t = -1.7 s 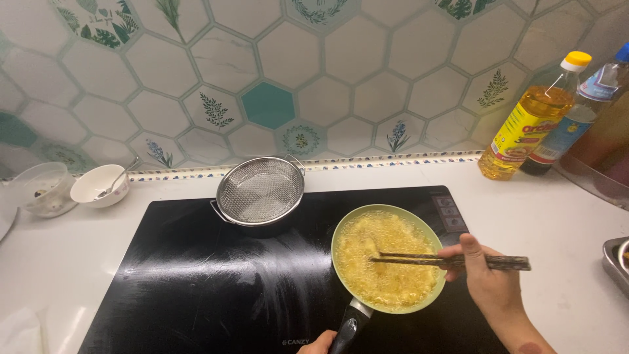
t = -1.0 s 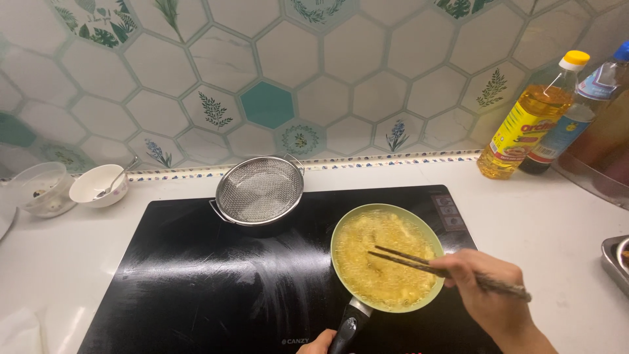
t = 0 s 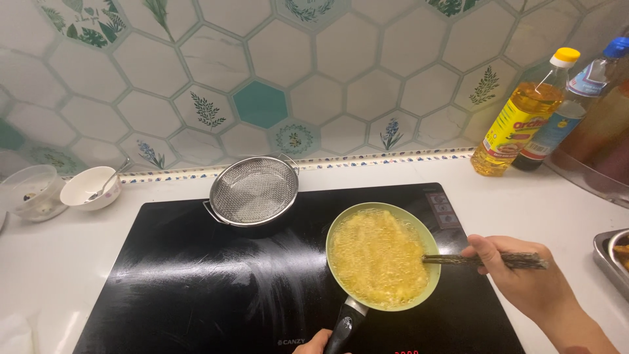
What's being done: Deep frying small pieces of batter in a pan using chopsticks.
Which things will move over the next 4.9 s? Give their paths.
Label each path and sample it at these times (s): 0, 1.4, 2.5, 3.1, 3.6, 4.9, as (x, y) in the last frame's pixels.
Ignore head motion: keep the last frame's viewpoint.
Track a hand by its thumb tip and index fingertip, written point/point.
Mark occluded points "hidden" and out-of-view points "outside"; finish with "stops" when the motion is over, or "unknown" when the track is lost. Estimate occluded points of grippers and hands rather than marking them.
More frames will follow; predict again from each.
pair of dark wooden chopsticks: (484, 261) (473, 279) (446, 276) (434, 309) (447, 287) (415, 271)
right hand: (472, 238)/(470, 252) (464, 273)/(457, 275) (450, 251)/(438, 271) (427, 304)/(428, 302) (456, 266)/(439, 282) (415, 264)/(404, 264)

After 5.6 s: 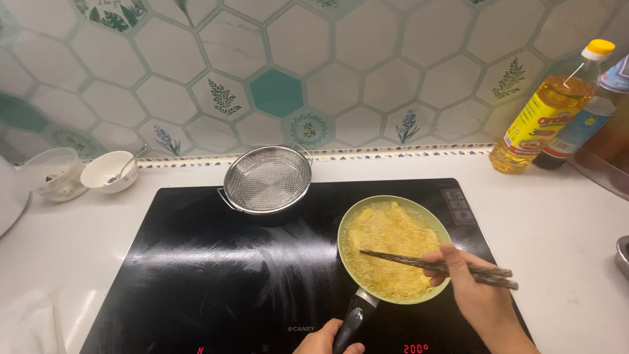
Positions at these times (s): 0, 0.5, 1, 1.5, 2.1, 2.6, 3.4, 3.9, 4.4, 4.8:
pair of dark wooden chopsticks: (438, 266) (447, 262) (447, 265) (453, 265) (453, 269) (460, 275) (460, 287) (489, 275) (476, 274) (496, 263)
right hand: (444, 248)/(426, 258) (461, 240)/(438, 255) (445, 258)/(432, 259) (455, 254)/(439, 258) (453, 251)/(441, 258) (459, 258)/(446, 269) (459, 276)/(450, 280) (485, 263)/(476, 261) (476, 259)/(463, 262) (489, 252)/(480, 251)

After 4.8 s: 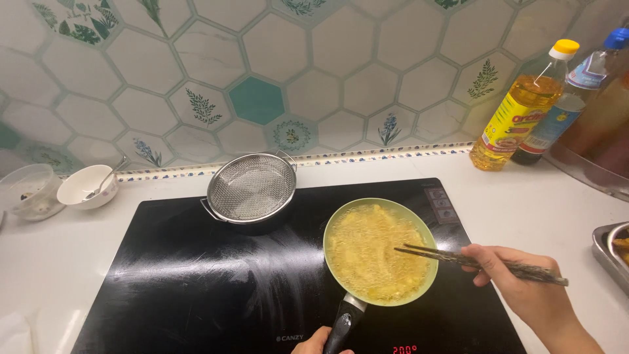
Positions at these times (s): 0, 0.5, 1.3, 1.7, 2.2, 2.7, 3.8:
pair of dark wooden chopsticks: (480, 263) (478, 269) (499, 261) (482, 270) (463, 263) (460, 249) (481, 284)
right hand: (473, 251)/(464, 251) (470, 254)/(463, 258) (508, 239)/(489, 251) (480, 252)/(467, 258) (461, 247)/(450, 251) (461, 226)/(450, 240) (496, 265)/(474, 279)

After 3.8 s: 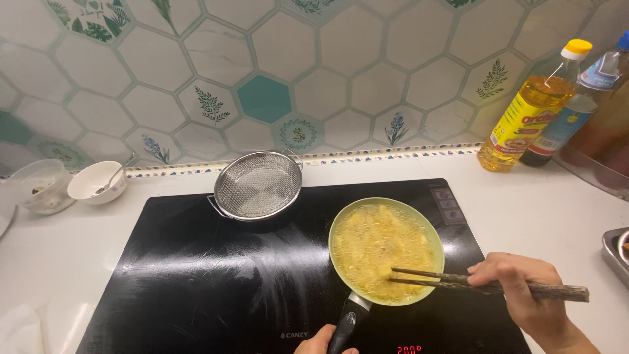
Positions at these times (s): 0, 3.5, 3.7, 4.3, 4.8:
pair of dark wooden chopsticks: (487, 284) (494, 247) (511, 246) (524, 256) (497, 287)
left hand: (356, 352)/(340, 337) (342, 341)/(330, 327) (333, 331)/(325, 322) outside/(339, 341) (360, 352)/(341, 348)
right hand: (503, 265)/(481, 279) (493, 234)/(484, 239) (507, 232)/(497, 234) (515, 237)/(506, 249) (484, 299)/(476, 288)

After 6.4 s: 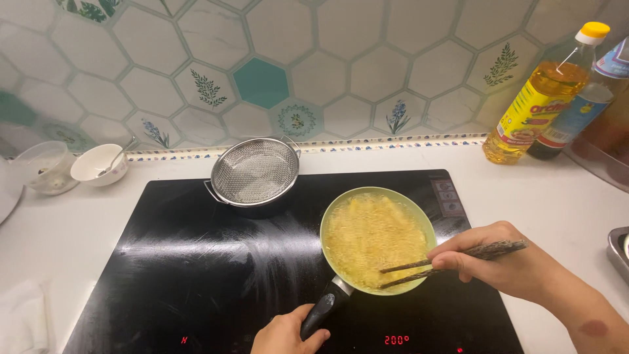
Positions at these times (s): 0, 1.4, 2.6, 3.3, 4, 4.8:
pair of dark wooden chopsticks: (452, 262) (466, 249) (492, 265) (465, 266) (444, 264) (428, 219)
left hand: (324, 337)/(316, 310) (336, 343)/(324, 320) (339, 337)/(324, 322) (338, 337)/(325, 325) (337, 339)/(323, 328) (337, 338)/(321, 332)
right hand: (438, 262)/(431, 260) (478, 219)/(462, 237) (495, 238)/(482, 259) (471, 248)/(458, 259) (440, 254)/(433, 261) (425, 218)/(420, 214)

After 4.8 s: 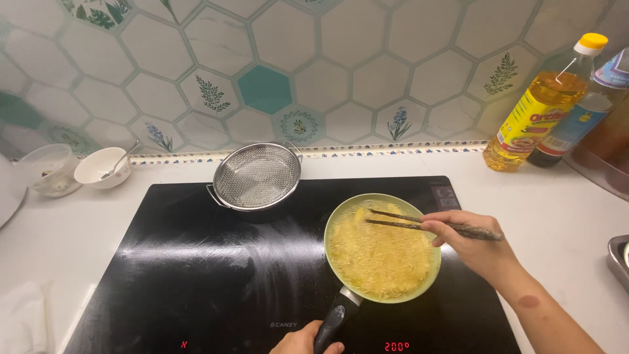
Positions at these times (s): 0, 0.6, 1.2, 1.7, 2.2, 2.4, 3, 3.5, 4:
pair of dark wooden chopsticks: (432, 226) (423, 210) (437, 207) (429, 250) (424, 239) (444, 227) (425, 235) (440, 219) (442, 226)
right hand: (430, 225)/(424, 220) (439, 188)/(425, 205) (469, 175)/(442, 204) (430, 251)/(423, 249) (432, 232)/(422, 235) (451, 213)/(438, 222) (422, 228)/(417, 228) (450, 199)/(434, 214) (448, 210)/(435, 217)

